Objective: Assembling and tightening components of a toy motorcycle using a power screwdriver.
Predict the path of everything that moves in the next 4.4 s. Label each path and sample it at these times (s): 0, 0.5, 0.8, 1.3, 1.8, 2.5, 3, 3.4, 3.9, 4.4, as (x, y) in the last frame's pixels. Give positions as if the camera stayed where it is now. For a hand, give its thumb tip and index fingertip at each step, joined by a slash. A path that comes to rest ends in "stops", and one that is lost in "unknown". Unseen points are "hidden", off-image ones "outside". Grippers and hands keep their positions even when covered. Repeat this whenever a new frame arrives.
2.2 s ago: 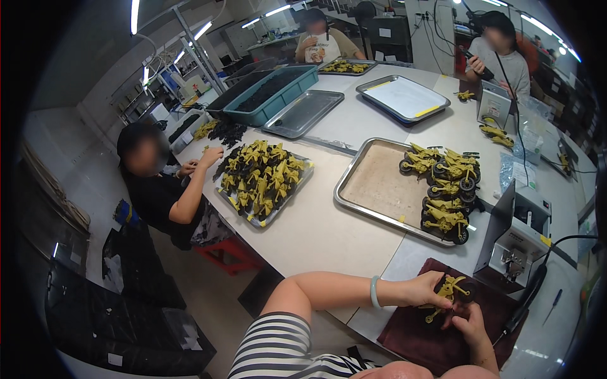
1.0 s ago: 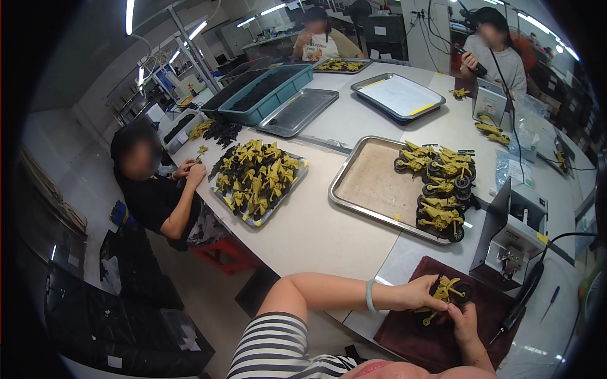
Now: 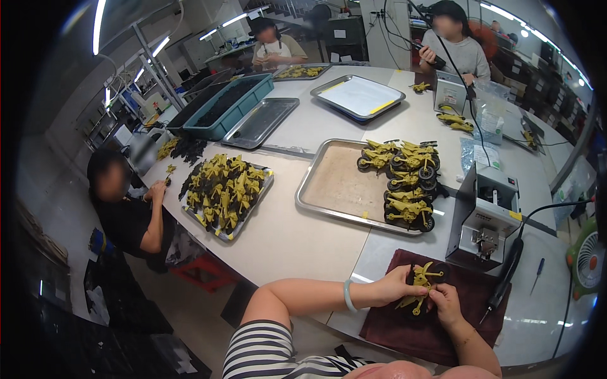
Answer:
yellow and black toy motorcycle: (420, 285) (414, 279) (424, 273) (423, 269) (419, 274) (421, 280) (424, 286) (423, 277) (422, 283) (421, 285)
left hand: (427, 291)/(429, 280) (424, 283)/(429, 276) (427, 283)/(429, 276) (425, 287)/(430, 275) (426, 279)/(428, 273) (426, 287)/(430, 275) (428, 291)/(431, 278) (423, 284)/(429, 267) (422, 292)/(430, 275) (420, 280)/(427, 273)
right hand: (431, 291)/(427, 300) (419, 294)/(437, 250) (330, 303)/(351, 221) (358, 309)/(358, 265) (441, 279)/(450, 272) (430, 287)/(429, 293) (428, 295)/(428, 301) (423, 292)/(423, 282) (419, 301)/(424, 291) (416, 302)/(421, 293)

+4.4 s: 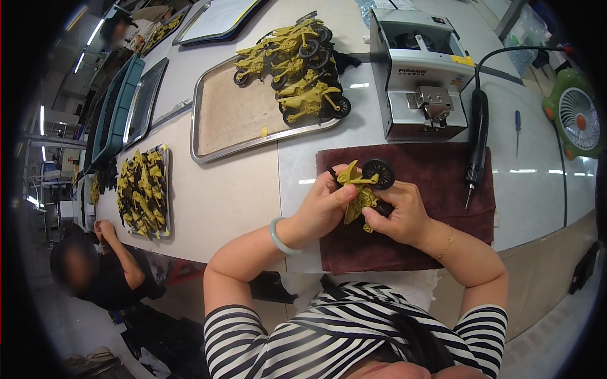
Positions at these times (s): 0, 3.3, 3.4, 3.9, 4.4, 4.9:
yellow and black toy motorcycle: (361, 189) (382, 204) (385, 203) (392, 205) (411, 195) (412, 199)
black corded power screwdriver: (478, 135) (478, 135) (478, 135) (479, 132) (515, 140) (557, 147)
left hand: (354, 185)/(363, 169) (376, 206)/(375, 201) (378, 206)/(378, 201) (385, 209)/(379, 205) (402, 195)/(398, 175) (405, 205)/(405, 203)

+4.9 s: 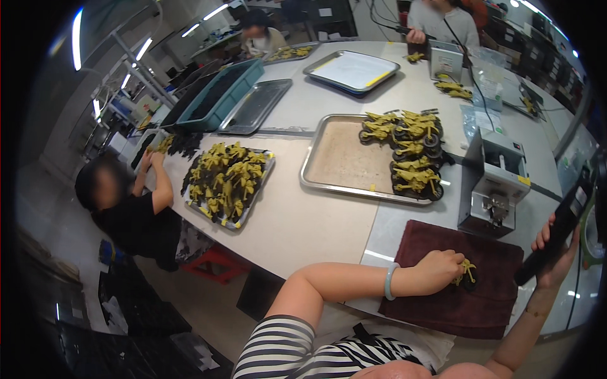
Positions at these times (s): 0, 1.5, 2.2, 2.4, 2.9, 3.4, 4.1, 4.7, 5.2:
black corded power screwdriver: (560, 227) (543, 179) (538, 177) (539, 179) (545, 174) (542, 176) (543, 174) (535, 172) (545, 207)
right hand: (577, 222)/(551, 217) (533, 172)/(536, 158) (535, 170)/(540, 162) (542, 178)/(541, 155) (533, 166)/(535, 147) (525, 182)/(524, 141) (532, 168)/(538, 160) (535, 174)/(528, 157) (546, 206)/(539, 173)

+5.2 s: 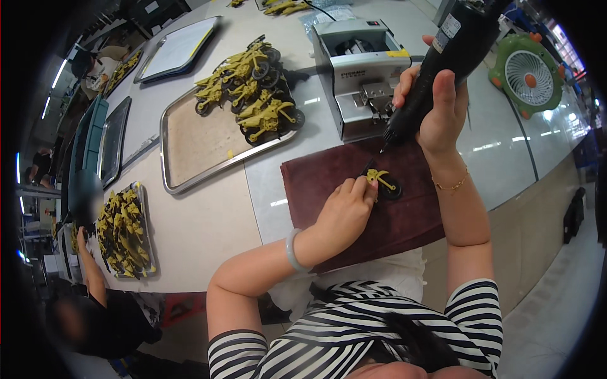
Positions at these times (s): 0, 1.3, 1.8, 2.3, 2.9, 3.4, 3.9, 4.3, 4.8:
black corded power screwdriver: (441, 71) (409, 130) (434, 46) (436, 44) (422, 40) (420, 34) (427, 69) (462, 123) (449, 142)
left hand: (366, 204)/(373, 183) (374, 201)/(376, 190) (368, 205)/(373, 187) (365, 202)/(372, 184) (368, 202)/(373, 185) (379, 194)/(379, 184) (379, 192)/(378, 186) (365, 199)/(371, 184) (367, 205)/(374, 190)
right hand: (447, 72)/(418, 38) (404, 154)/(383, 104) (432, 42)/(423, 30) (434, 54)/(422, 13) (397, 35)/(409, 27) (409, 29)/(409, 15) (445, 62)/(431, 30) (472, 151)/(447, 74) (450, 175)/(435, 107)

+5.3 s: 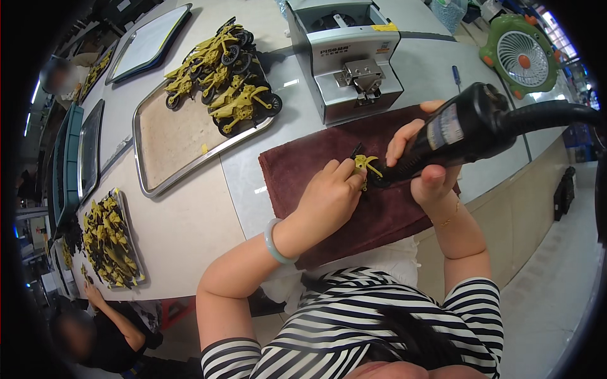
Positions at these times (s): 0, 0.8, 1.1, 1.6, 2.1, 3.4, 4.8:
yellow and black toy motorcycle: (363, 168) (365, 170) (361, 171) hidden hidden hidden (374, 175)
black corded power screwdriver: (448, 135) (503, 127) (493, 113) (478, 130) (448, 116) (434, 114) (525, 106)
left hand: (355, 193)/(363, 176) (357, 182)/(366, 168) (358, 176)/(366, 167) (347, 172)/(353, 158) (350, 169)/(352, 158) (356, 175)/(361, 163) (373, 179)/(377, 171)
right hand: (441, 180)/(420, 101) (534, 102)/(493, 79) (523, 127)/(458, 107) (517, 171)/(433, 113) (482, 149)/(404, 112) (471, 143)/(390, 123) (556, 107)/(544, 68)

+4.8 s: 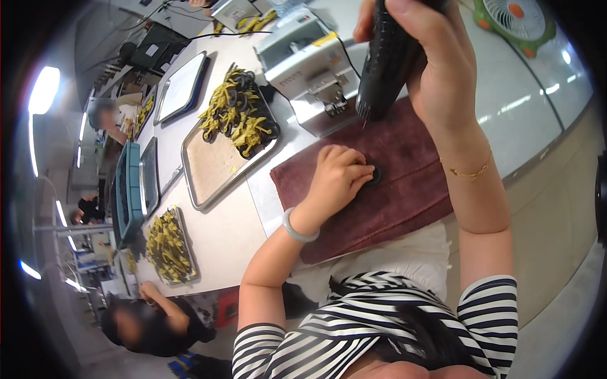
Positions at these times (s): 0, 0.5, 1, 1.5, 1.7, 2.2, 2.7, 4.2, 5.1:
yellow and black toy motorcycle: (368, 173) (348, 173) (353, 178) (353, 177) (352, 176) (353, 177) (347, 176) (344, 188) (350, 176)
black corded power screwdriver: (392, 47) (315, 11) (323, 23) (328, 30) (338, 23) (340, 25) (314, 30) (274, 142) (326, 92)
left hand: (368, 177)/(370, 169) (338, 197)/(335, 173) (351, 202)/(344, 174) (352, 200)/(345, 172) (351, 200)/(345, 171) (352, 201)/(345, 172) (343, 200)/(329, 173) (349, 203)/(325, 169) (345, 203)/(342, 177)
right hand: (431, 12)/outside (295, 22)/(305, 5) (307, 21)/(317, 6) (313, 33)/(322, 4) (322, 22)/outside (322, 26)/outside (290, 40)/(303, 24) (261, 182)/(273, 134) (311, 120)/(320, 43)

